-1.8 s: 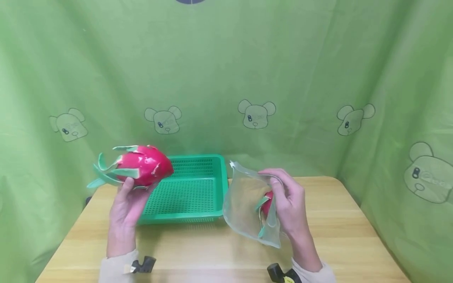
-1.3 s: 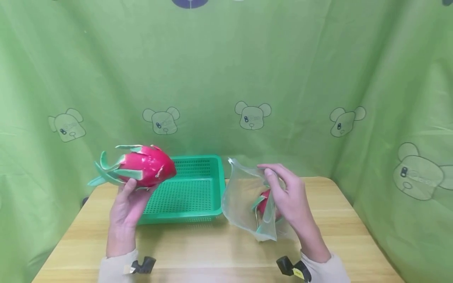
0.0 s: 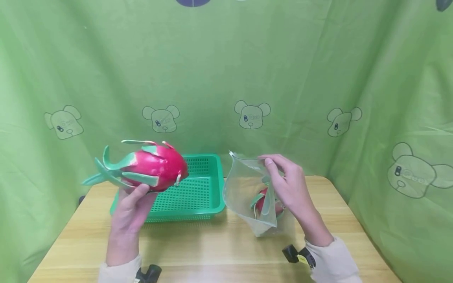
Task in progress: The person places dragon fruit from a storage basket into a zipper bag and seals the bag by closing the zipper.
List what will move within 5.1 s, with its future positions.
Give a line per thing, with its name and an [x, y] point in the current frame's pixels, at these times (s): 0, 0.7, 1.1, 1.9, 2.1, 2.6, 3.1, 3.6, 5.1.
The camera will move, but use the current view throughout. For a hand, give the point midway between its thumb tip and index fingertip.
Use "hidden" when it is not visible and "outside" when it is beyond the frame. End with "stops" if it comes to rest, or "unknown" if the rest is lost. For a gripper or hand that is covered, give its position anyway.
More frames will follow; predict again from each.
red dragon fruit with green leaves: [152, 167] [163, 169] [169, 170] [178, 169] [184, 170] [195, 169] [204, 169] [213, 171] [243, 186]
clear plastic zipper bag: [256, 196] [254, 196] [255, 196] [255, 196] [255, 196] [255, 196] [256, 197] [258, 197] [264, 203]
left hand: [158, 166] [169, 169] [174, 168] [187, 168] [193, 168] [203, 168] [210, 168] [219, 170] [255, 185]

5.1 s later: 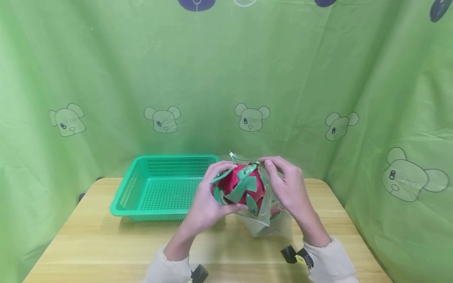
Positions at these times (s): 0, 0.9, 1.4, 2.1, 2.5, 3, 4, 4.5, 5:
red dragon fruit with green leaves: [242, 186] [245, 192] [249, 195] [246, 197] [253, 198] [254, 199] [258, 197] [257, 204] [259, 207]
left hand: [253, 185] [257, 194] [259, 195] [257, 197] [263, 198] [268, 198] stops
right hand: [273, 160] [275, 162] [276, 164] [278, 166] [280, 166] stops

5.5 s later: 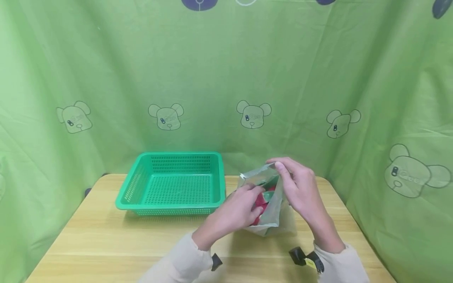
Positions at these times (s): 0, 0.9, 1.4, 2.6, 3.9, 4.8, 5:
clear plastic zipper bag: [267, 202] [262, 202] [264, 202] [268, 201] [265, 194] [270, 191] [272, 192]
left hand: [274, 199] [256, 182] [266, 184] [264, 171] [255, 157] stops
right hand: [283, 162] [281, 159] [282, 160] [300, 175] [302, 204] [331, 168] [324, 165]

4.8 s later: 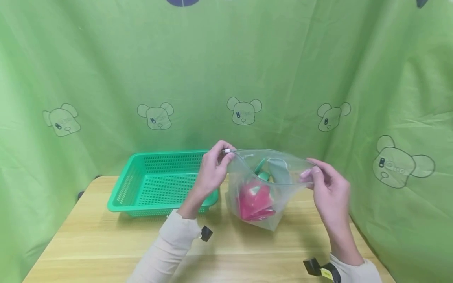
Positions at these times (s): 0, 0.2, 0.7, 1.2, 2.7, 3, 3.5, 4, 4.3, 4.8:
red dragon fruit with green leaves: [256, 199] [256, 203] [249, 201] [251, 200] [256, 196] [257, 206] [258, 221] [257, 224] [252, 220] [251, 209]
clear plastic zipper bag: [260, 188] [262, 189] [258, 189] [258, 189] [257, 187] [258, 198] [256, 213] [254, 214] [252, 210] [248, 199]
left hand: [245, 153] [245, 152] [244, 149] [242, 147] [241, 151] [249, 164] [252, 179] [248, 181] [244, 180] [244, 181]
right hand: [320, 163] [313, 160] [292, 176] [300, 171] [299, 166] [291, 174] [284, 188] [282, 189] [278, 187] [276, 187]

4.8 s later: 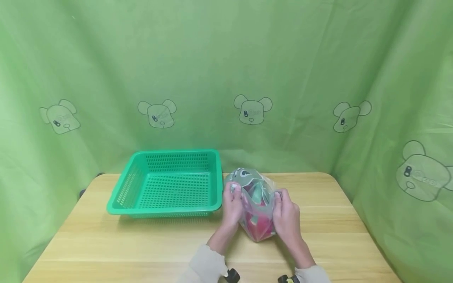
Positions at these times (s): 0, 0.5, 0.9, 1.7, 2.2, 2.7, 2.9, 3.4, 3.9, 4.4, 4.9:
red dragon fruit with green leaves: [258, 218] [256, 210] [255, 201] stops
clear plastic zipper bag: [255, 204] [252, 196] [251, 188] [254, 190] stops
left hand: [251, 185] [249, 176] [247, 169] [245, 183] [235, 199] [236, 208] [234, 208] [239, 212] [242, 212] [238, 208] [236, 206]
right hand: [286, 193] [282, 186] [280, 177] [299, 189] [309, 202] [312, 209] [312, 212] [315, 204] stops

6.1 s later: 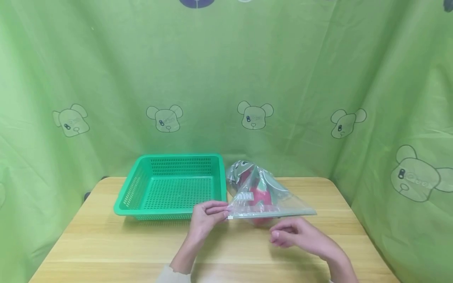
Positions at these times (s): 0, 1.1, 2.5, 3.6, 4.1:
right hand: [283, 231] [256, 213] [247, 216] [250, 215] [256, 214]

